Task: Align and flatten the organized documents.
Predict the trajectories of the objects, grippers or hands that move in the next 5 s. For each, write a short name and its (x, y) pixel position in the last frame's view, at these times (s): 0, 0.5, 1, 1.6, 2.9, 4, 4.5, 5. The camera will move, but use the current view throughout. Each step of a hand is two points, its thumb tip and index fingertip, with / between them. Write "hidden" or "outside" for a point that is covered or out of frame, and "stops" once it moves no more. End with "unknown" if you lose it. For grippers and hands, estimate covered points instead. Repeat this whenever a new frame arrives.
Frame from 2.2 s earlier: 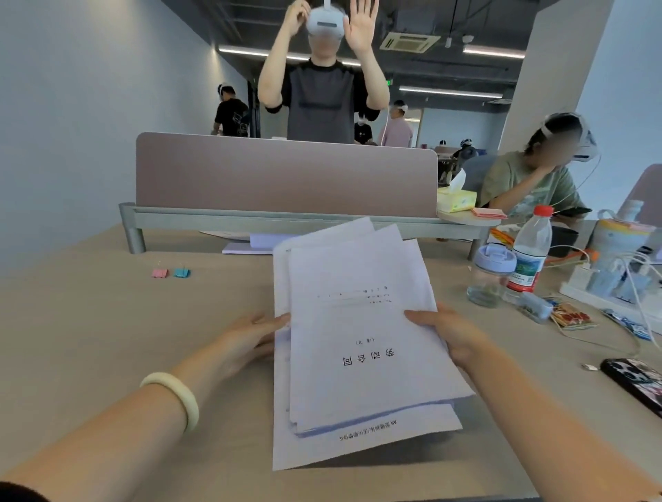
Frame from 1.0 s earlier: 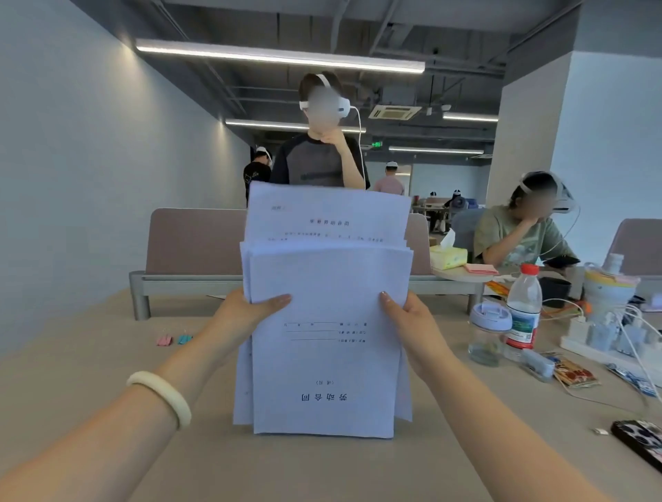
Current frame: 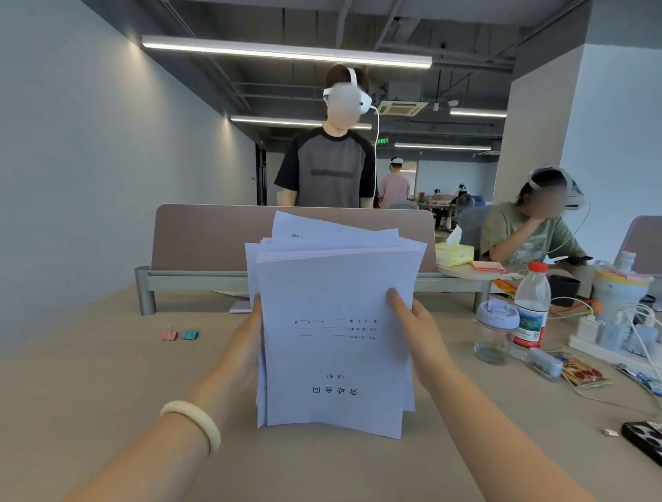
stack of white documents: (334, 333) (336, 333) (337, 334) (340, 305) (342, 338) stops
left hand: (270, 295)/(288, 313) (266, 302)/(289, 308) (264, 299)/(297, 308) (279, 292)/(289, 288) (272, 318)/(291, 318) (294, 310)/(292, 296) (299, 299)/(293, 276) (307, 330)/(300, 299)
right hand: (389, 290)/(378, 295) (390, 281)/(379, 291) (388, 285)/(383, 296) (396, 292)/(387, 289) (403, 281)/(394, 284) (396, 295)/(391, 295) (393, 304)/(403, 298) (391, 322)/(392, 318)

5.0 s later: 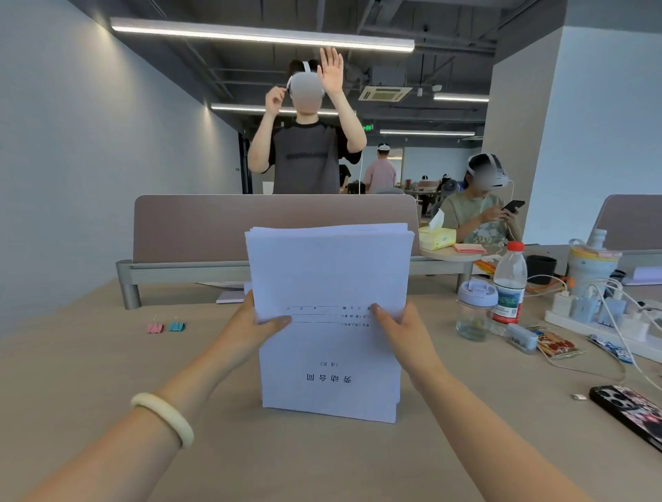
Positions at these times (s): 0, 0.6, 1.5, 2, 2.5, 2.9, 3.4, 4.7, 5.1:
stack of white documents: (329, 323) (319, 317) (299, 358) (301, 325) (313, 338) (325, 316) (316, 328) (314, 316) (314, 315)
left hand: (291, 313)/(283, 284) (274, 300)/(263, 287) (229, 310)/(237, 303) (235, 304)/(236, 290) (240, 340)/(237, 325) (301, 301)/(295, 280) (279, 299)/(281, 295) (279, 278)/(283, 277) (278, 275)/(281, 276)
right hand: (373, 303)/(375, 299) (359, 314)/(375, 297) (364, 301)/(368, 299) (372, 310)/(369, 300) (376, 319)/(374, 316) (315, 244)/(319, 240) (358, 280)/(350, 281) (270, 242)/(257, 212) (370, 228)/(374, 238)

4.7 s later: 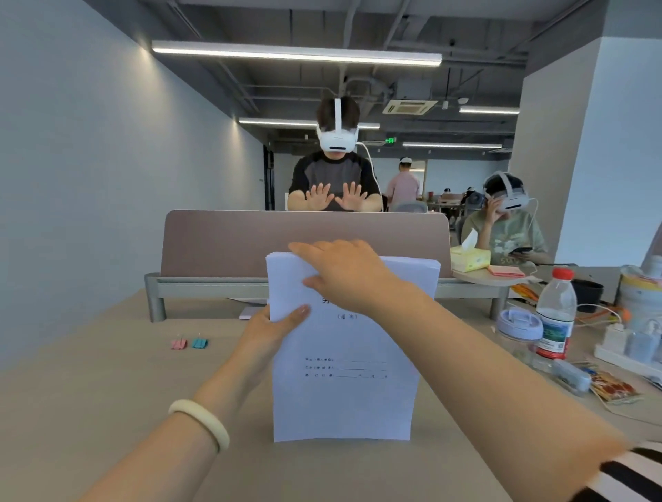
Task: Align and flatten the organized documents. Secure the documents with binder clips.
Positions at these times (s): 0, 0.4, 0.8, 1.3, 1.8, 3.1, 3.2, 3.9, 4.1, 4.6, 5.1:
stack of white documents: (346, 350) (346, 348) (348, 315) (350, 337) (351, 338) (274, 440) (263, 442) (208, 422) (206, 421) (203, 423) (204, 415)
pink binder clip: (179, 344) (179, 344) (179, 344) (179, 344) (179, 344) (179, 344) (179, 344) (179, 344) (179, 344) (182, 330) (182, 336)
left hand: (310, 306)/(313, 304) (309, 303)/(312, 303) (300, 289)/(302, 286) (305, 330)/(305, 323) (307, 332)/(304, 324) (227, 372)/(225, 369) (216, 377)/(214, 372) (158, 362)/(163, 365) (159, 361)/(164, 365) (160, 361)/(166, 366) (161, 355)/(165, 356)
right hand: (303, 269)/(290, 236) (410, 256)/(413, 267) (410, 280)/(399, 288) (394, 326)/(387, 324) (400, 327)/(393, 320) (325, 374)/(317, 382) (310, 366)/(308, 373) (226, 321)/(234, 310) (183, 327)/(192, 320) (185, 324)/(186, 328) (184, 332)/(182, 328)

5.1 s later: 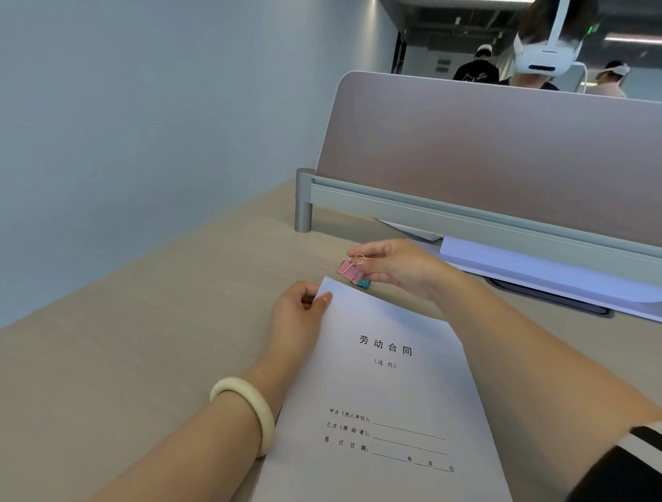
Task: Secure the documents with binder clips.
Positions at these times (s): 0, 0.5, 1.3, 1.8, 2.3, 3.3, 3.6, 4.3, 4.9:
stack of white documents: (381, 404) (381, 401) (387, 402) (385, 400) (385, 400) (329, 395) stops
pink binder clip: (350, 271) (346, 272) (345, 290) (340, 287) (343, 290) (289, 295) (279, 300) stops
teal binder clip: (364, 283) (364, 283) (364, 283) (364, 283) (364, 283) (364, 283) (364, 283) (377, 277) (381, 291)
left hand: (325, 293)/(329, 296) (325, 291)/(329, 295) (321, 286)/(326, 294) (320, 286)/(322, 294) (323, 286)/(325, 296) (279, 282)/(261, 256) (356, 291)/(349, 301) stops
right hand: (354, 267)/(347, 257) (349, 266)/(341, 251) (347, 280)/(335, 270) (338, 288)/(336, 268) (333, 294)/(346, 306) (380, 309)/(382, 308) (375, 309)/(373, 312) (370, 263)/(382, 268) (379, 280)/(372, 276)

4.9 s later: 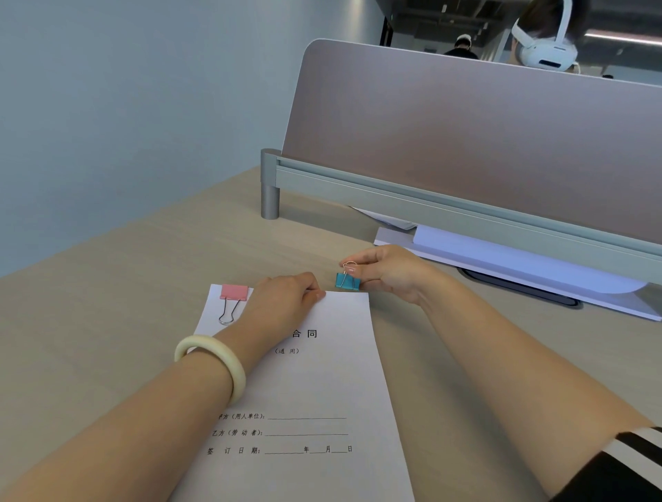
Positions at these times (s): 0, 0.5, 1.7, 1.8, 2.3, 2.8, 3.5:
stack of white documents: (290, 393) (289, 392) (288, 389) (288, 390) (286, 391) (293, 417) (265, 364)
pink binder clip: (234, 293) (233, 288) (231, 286) (231, 288) (231, 290) (242, 305) (248, 281)
teal binder clip: (348, 282) (342, 286) (343, 288) (343, 289) (341, 289) (353, 313) (352, 298)
left hand: (320, 283)/(313, 292) (321, 278)/(314, 283) (322, 271)/(315, 278) (321, 271)/(314, 280) (315, 274)/(313, 285) (287, 458)/(267, 349) (172, 500)/(222, 371)
right hand: (345, 270)/(338, 266) (340, 275)/(334, 268) (334, 275)/(328, 284) (339, 263)/(325, 277) (357, 318)/(354, 311) (354, 355)/(370, 316) (270, 473)/(294, 385)

